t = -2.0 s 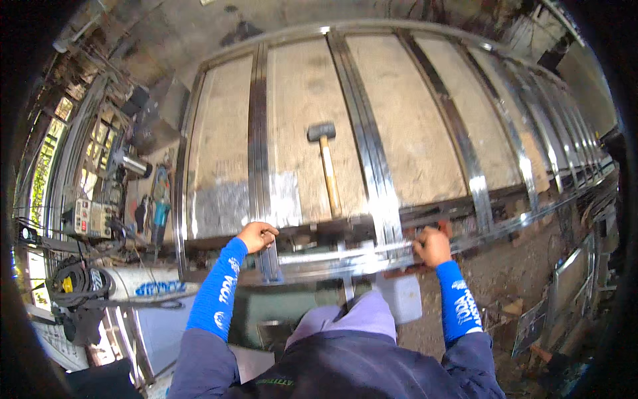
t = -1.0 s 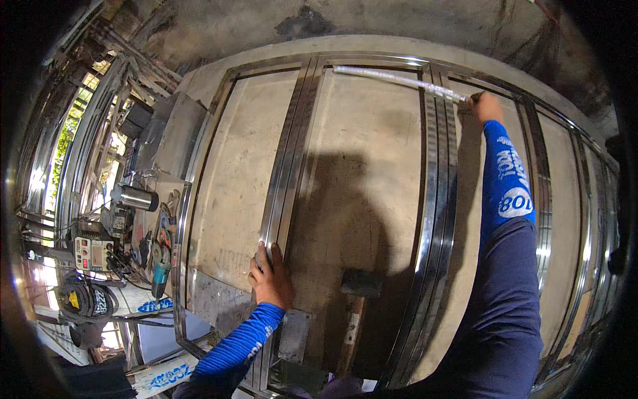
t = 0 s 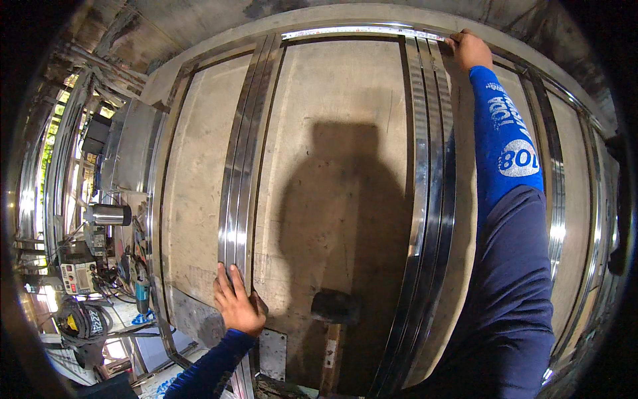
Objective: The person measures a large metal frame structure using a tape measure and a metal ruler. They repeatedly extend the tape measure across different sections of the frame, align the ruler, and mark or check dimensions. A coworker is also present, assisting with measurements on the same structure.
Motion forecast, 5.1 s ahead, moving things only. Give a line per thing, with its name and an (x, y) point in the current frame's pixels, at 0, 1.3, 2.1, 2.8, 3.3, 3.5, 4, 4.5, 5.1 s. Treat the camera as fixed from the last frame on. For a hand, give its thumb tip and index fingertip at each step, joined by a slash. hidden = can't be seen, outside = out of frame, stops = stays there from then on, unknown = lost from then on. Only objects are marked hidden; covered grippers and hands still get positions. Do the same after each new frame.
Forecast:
green tape measure: (452, 41) (450, 40) (452, 40) (483, 108) (359, 375) (354, 397) outside outside outside
left hand: (252, 296)/(230, 267) (252, 296)/(230, 268) (252, 297)/(231, 268) (256, 296)/(238, 263) (268, 280)/(246, 249) (284, 303)/(267, 274) outside/(304, 392) (200, 346)/(200, 343) (182, 340)/(183, 339)
right hand: (447, 39)/(453, 38) (448, 39)/(452, 37) (449, 39)/(452, 35) (478, 92)/(511, 76) (350, 390)/(360, 362) outside/(355, 389) outside outside/(311, 394) (305, 396)/(315, 394)

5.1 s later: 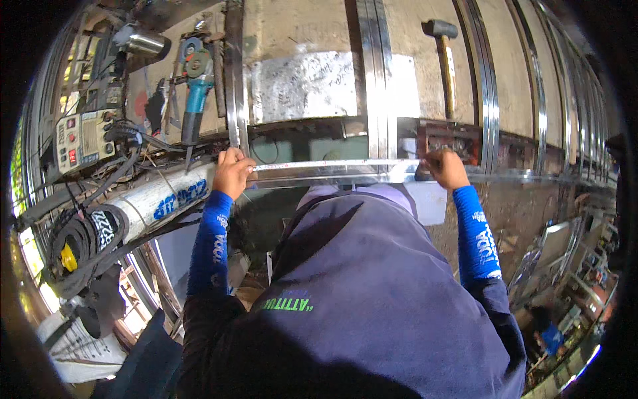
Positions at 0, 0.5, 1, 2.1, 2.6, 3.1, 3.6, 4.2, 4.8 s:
green tape measure: (427, 163) (426, 162) (425, 163) (427, 163) (473, 27) outside outside stops
left hand: (250, 168)/(252, 164) (247, 164)/(249, 161) (245, 163)/(248, 158) (253, 88)/(249, 68) (248, 30)/(236, 12) (244, 31)/(233, 14) (243, 34)/(231, 17) stops
right hand: (424, 162)/(429, 160) (422, 162)/(428, 160) (422, 160)/(427, 158) (422, 165)/(427, 161) (466, 24)/(471, 28) outside outside stops

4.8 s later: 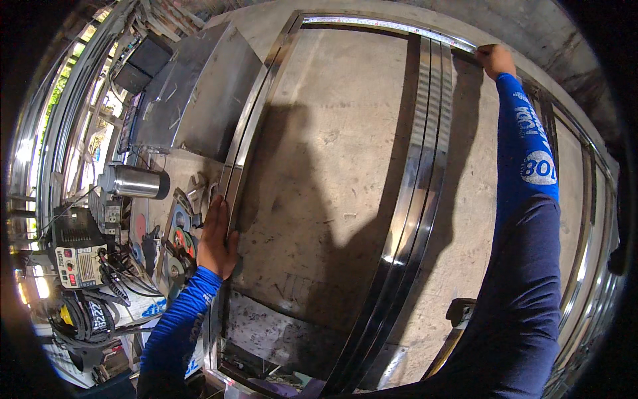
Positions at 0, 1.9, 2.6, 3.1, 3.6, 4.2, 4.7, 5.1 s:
green tape measure: (480, 53) outside (242, 365) (285, 367) (282, 371) (279, 365) (264, 371) (240, 374)
left hand: (231, 233)/(222, 200) (259, 233)/(252, 211) (253, 343)/(262, 333) (296, 358)/(300, 343) (289, 365)/(295, 354) (282, 358)/(289, 348) (272, 362)/(271, 346) (258, 368)/(242, 345)
right hand: (477, 53)/(479, 50) outside outside outside outside outside (366, 394)/(370, 384) (381, 395)/(385, 386)

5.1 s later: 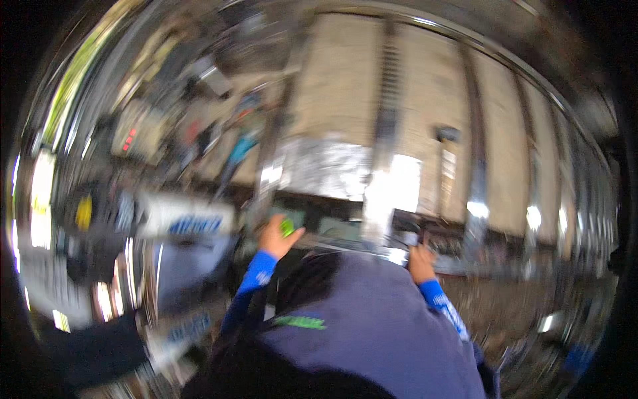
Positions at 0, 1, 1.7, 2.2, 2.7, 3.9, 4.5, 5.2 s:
green tape measure: (287, 227) (212, 152) (212, 149) (212, 149) (212, 149) (212, 149) (212, 149) hidden
left hand: (299, 232)/(281, 216) (239, 168)/(228, 157) (304, 229)/(295, 231) (304, 236)/(301, 231) (306, 239)/(297, 235) (409, 252)/(400, 226) (427, 255)/(408, 240) (471, 295)/(460, 289)
right hand: (411, 257)/(410, 247) (403, 261)/(407, 250) (398, 269)/(397, 257) (401, 263)/(413, 244) (365, 331)/(367, 333) (398, 349)/(396, 349) (483, 320)/(481, 321) (557, 218)/(560, 209)

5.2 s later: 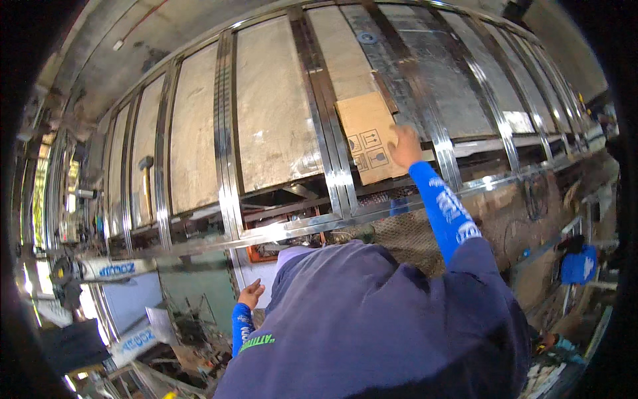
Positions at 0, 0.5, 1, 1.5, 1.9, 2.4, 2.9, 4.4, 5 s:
metal try square ruler: (385, 93) (381, 90) (386, 99) (331, 222) (314, 282) (357, 326) (322, 346) (197, 293) (131, 299)
left hand: (263, 287)/(257, 280) (291, 350)/(285, 349) (251, 319)/(248, 318) (241, 287)/(240, 285) (220, 273)/(221, 271) (231, 293)/(232, 291) (217, 336)/(214, 331) (171, 317)/(174, 312) (142, 302)/(142, 303)
right hand: (391, 143)/(393, 127) (389, 115)/(389, 106) (388, 124)/(394, 115) (320, 241)/(318, 228) (308, 290)/(310, 283) (357, 337)/(374, 336) (332, 358)/(340, 353) (210, 306)/(216, 297) (143, 286)/(142, 275)

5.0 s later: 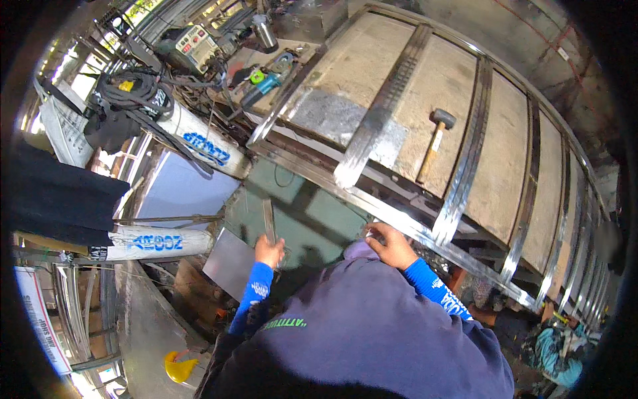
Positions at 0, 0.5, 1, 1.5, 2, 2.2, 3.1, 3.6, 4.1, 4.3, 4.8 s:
metal try square ruler: (269, 222) (273, 176) (262, 71) (267, 73) stops
left hand: (284, 238)/(278, 237) (275, 195)/(266, 185) (257, 97)/(258, 86) (281, 108)/(272, 95) (285, 122)/(276, 137) (283, 122)/(273, 136) (274, 119)/(264, 126) (290, 118)/(280, 124) (286, 117)/(280, 124) (277, 118)/(274, 124) (272, 115)/(260, 127)
right hand: (369, 243)/(371, 226) (386, 222)/(388, 210) (390, 229)/(397, 220) (373, 233)/(401, 220) (404, 217)/(411, 222) (403, 208)/(408, 212) (390, 198)/(393, 201) stops

